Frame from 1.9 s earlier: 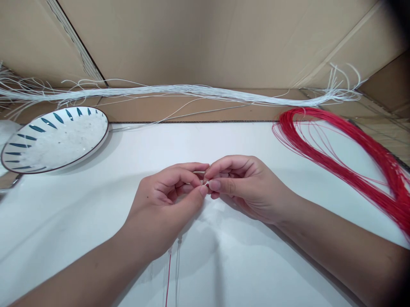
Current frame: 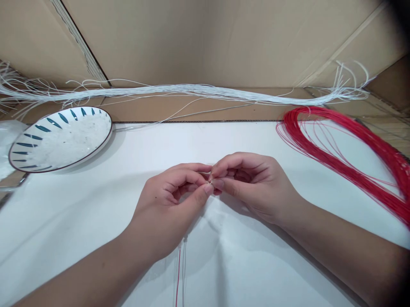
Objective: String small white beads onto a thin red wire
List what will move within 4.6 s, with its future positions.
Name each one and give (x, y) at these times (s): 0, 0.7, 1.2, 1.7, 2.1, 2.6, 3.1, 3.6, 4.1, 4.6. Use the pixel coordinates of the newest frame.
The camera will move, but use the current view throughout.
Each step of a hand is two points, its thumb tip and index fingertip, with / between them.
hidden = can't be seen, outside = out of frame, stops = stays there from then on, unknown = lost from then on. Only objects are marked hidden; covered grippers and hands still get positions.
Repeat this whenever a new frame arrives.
thin red wire with white beads: (179, 256) (190, 249) (191, 246) (197, 239) (193, 235) (195, 232) (187, 238) (185, 238) (182, 242) (184, 247)
left hand: (213, 185)/(213, 195) (214, 182)/(215, 196) (215, 183)/(209, 198) (212, 183)/(209, 199) (194, 206)/(190, 211) (203, 187)/(205, 195) (212, 180)/(208, 194) (206, 180)/(203, 195) (206, 182)/(201, 196) (211, 194)/(202, 210)
right hand: (212, 182)/(215, 179) (212, 179)/(223, 172) (210, 182)/(213, 185) (221, 174)/(219, 184) (232, 159)/(230, 168) (222, 164)/(223, 174) (208, 177)/(212, 185) (240, 143)/(235, 151) (230, 172)/(220, 171) (223, 164)/(228, 167)

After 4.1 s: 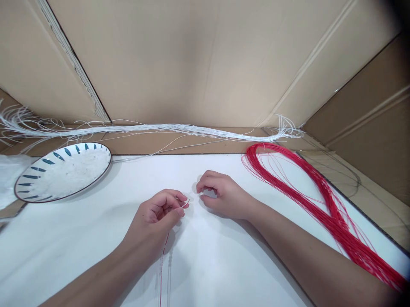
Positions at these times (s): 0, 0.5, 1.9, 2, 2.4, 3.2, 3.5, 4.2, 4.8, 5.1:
thin red wire with white beads: (163, 254) (164, 256) (161, 256) (161, 256) (160, 257) (164, 260) (164, 260) (166, 260) (181, 243) (176, 246)
small white bead: (199, 194) (196, 192) (188, 207) (188, 208) (188, 208) (188, 207) (188, 207) (185, 211) hidden hidden
left hand: (184, 206)/(180, 217) (186, 214)/(179, 227) (181, 220)/(175, 226) (181, 221)/(174, 227) (181, 222)/(175, 228) (184, 214)/(178, 227) (184, 215)/(179, 227) (186, 211)/(182, 224) (190, 212)/(184, 228) (179, 232)/(171, 234)
right hand: (206, 197)/(198, 196) (195, 192)/(199, 194) (189, 206)/(185, 208) (189, 206)/(185, 208) (189, 207)/(185, 208) (187, 207)/(189, 206) (188, 207)/(188, 205) (183, 214)/(190, 213) (197, 192)/(198, 197) (199, 188)/(200, 195)

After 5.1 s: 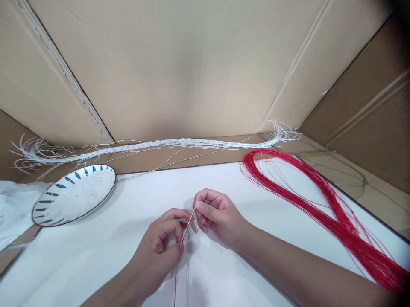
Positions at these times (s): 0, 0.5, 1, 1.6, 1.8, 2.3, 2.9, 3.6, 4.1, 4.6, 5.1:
thin red wire with white beads: (177, 263) (176, 260) (173, 263) (172, 267) (171, 269) (171, 269) (168, 267) (168, 266) (166, 268) (163, 271) (163, 274)
small white bead: hidden hidden hidden hidden hidden hidden hidden hidden (192, 211) (190, 214) (189, 220)
left hand: (182, 248)/(174, 251) (179, 252)/(168, 252) (188, 223)/(186, 232) (188, 222)/(185, 233) (186, 221)/(185, 231) (190, 221)/(186, 231) (186, 219)/(183, 231) (183, 217)/(180, 230) (185, 219)/(181, 234) (185, 225)/(181, 238) (186, 223)/(181, 235)
right hand: (196, 203)/(199, 210) (197, 200)/(200, 207) (184, 218)/(189, 222) (182, 220)/(188, 227) (182, 220)/(188, 226) (182, 219)/(189, 224) (185, 213)/(190, 223) (201, 202)/(198, 202) (195, 212)/(196, 215) (190, 213)/(189, 216) (189, 219)/(189, 218)

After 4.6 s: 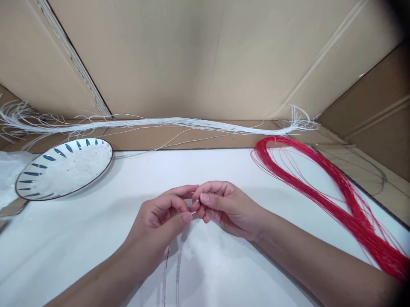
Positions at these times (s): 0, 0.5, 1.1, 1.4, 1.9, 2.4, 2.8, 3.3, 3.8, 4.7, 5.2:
thin red wire with white beads: (167, 259) (166, 262) (164, 266) (168, 265) (172, 264) (172, 264) (175, 264) (180, 263) (183, 258) (180, 251) (175, 254)
small white bead: (199, 198) (197, 205) (195, 207) (195, 208) (194, 206) (194, 207) (193, 208) hidden hidden hidden hidden
left hand: (192, 210)/(187, 223) (192, 208)/(188, 220) (190, 207)/(186, 219) (192, 206)/(188, 219) (196, 205)/(192, 218) (196, 206)/(191, 220) (198, 206)/(195, 219) (196, 210)/(194, 224) (202, 208)/(194, 217) (196, 203)/(192, 215) (194, 203)/(193, 216)
right hand: (200, 197)/(196, 200) (198, 204)/(197, 202) (195, 207)/(197, 206) (195, 208)/(196, 206) (195, 206)/(196, 205) (195, 208)/(196, 206) (194, 211)/(198, 203) (192, 211)/(195, 201) (195, 209)/(197, 211) (193, 201)/(194, 205) (188, 204)/(193, 207)

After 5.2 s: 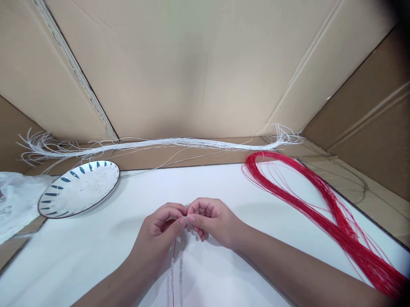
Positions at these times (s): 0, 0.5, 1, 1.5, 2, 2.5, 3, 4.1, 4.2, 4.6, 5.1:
thin red wire with white beads: (173, 261) (171, 261) (168, 264) (170, 263) (167, 265) (166, 270) stops
right hand: (184, 217)/(190, 220) (190, 210)/(188, 209) (209, 202)/(201, 199) (190, 212)/(194, 212) (192, 216)/(191, 213) (192, 217)/(194, 214) (192, 219)/(193, 215) stops

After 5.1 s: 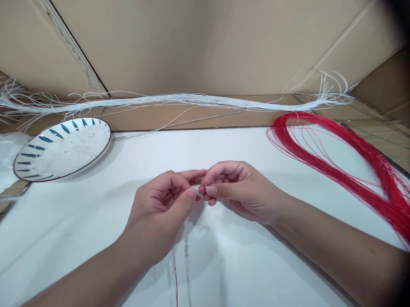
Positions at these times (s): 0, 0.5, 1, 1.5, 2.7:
thin red wire with white beads: (174, 254) (175, 254) (176, 255) (188, 246) (208, 244)
left hand: (198, 185)/(197, 202) (202, 190)/(202, 203) (202, 191)/(200, 206) (201, 187)/(202, 203) (214, 194)/(207, 205)
right hand: (205, 189)/(206, 187) (204, 191)/(205, 186) (202, 198)/(201, 186) (204, 190)/(203, 178) (211, 191)/(211, 195)

